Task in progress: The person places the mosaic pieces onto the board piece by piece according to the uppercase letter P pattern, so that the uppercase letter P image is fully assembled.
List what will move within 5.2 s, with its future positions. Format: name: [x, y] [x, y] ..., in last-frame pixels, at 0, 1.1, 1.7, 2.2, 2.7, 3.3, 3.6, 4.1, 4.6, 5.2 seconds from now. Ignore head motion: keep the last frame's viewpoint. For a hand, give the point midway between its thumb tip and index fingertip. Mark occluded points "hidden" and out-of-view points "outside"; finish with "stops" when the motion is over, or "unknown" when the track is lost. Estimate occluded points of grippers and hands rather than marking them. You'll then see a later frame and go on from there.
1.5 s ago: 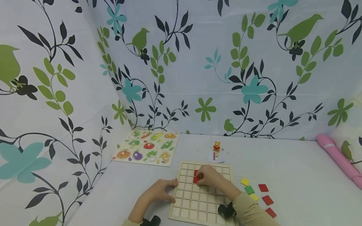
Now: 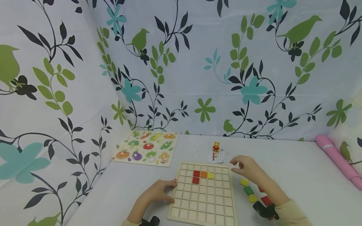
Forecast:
red square tile: [261, 190] [261, 190] [262, 188] [262, 187] [263, 187] [262, 187] [258, 188] [251, 184] [239, 180] [222, 177]
right hand: [227, 166] [251, 178] [255, 184] [256, 187] [256, 188] [255, 188] [250, 188] [245, 185] [233, 182] [216, 179]

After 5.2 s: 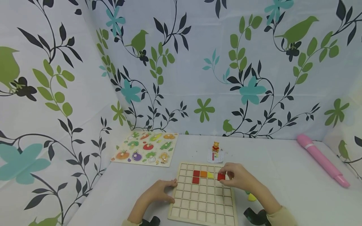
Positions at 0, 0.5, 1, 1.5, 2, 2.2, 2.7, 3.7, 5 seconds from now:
red square tile: [221, 176] [208, 178] [200, 180] [196, 185] stops
right hand: [216, 178] [203, 178] [195, 182] [191, 186] [191, 188] [191, 188] [191, 187] [221, 171] [258, 198]

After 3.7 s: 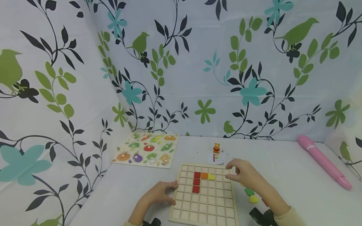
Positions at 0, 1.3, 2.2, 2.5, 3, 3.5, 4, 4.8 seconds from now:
red square tile: [265, 202] [265, 202] [267, 200] [267, 197] [254, 193] [236, 189] [223, 187] [207, 190]
right hand: [222, 172] [259, 200] [260, 201] [260, 198] [247, 195] [229, 191] [217, 188] [202, 191]

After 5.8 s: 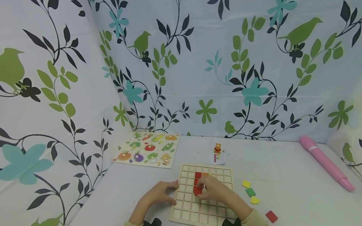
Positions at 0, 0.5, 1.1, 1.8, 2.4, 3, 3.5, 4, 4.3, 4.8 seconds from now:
right hand: [195, 192] [193, 195] [193, 197] [196, 195] [212, 185] [242, 190] [254, 203] [260, 213] [261, 213] [264, 217]

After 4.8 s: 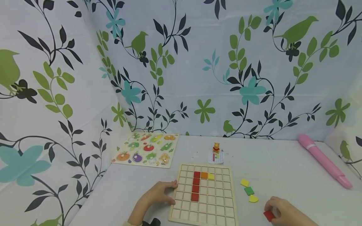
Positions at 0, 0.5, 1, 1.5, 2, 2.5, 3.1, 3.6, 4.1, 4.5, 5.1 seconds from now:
red square tile: [269, 215] [265, 213] [254, 201] [236, 199] [216, 197] [203, 196] [198, 204] [195, 205] stops
right hand: [263, 215] [260, 213] [247, 203] [230, 199] [210, 198] [197, 197] [192, 204] [190, 206] [189, 207] [190, 206] [192, 208]

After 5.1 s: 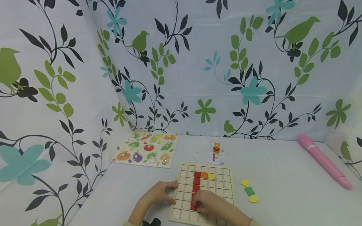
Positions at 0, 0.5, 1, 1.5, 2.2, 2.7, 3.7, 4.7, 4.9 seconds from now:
green square tile: [249, 191] [249, 191] [249, 191] [249, 191] [249, 189] [249, 190] [241, 186] [224, 183] [221, 183]
right hand: [192, 208] [209, 193] [232, 185] [241, 186] [243, 190] [244, 190] [235, 186] [220, 183] [216, 182]

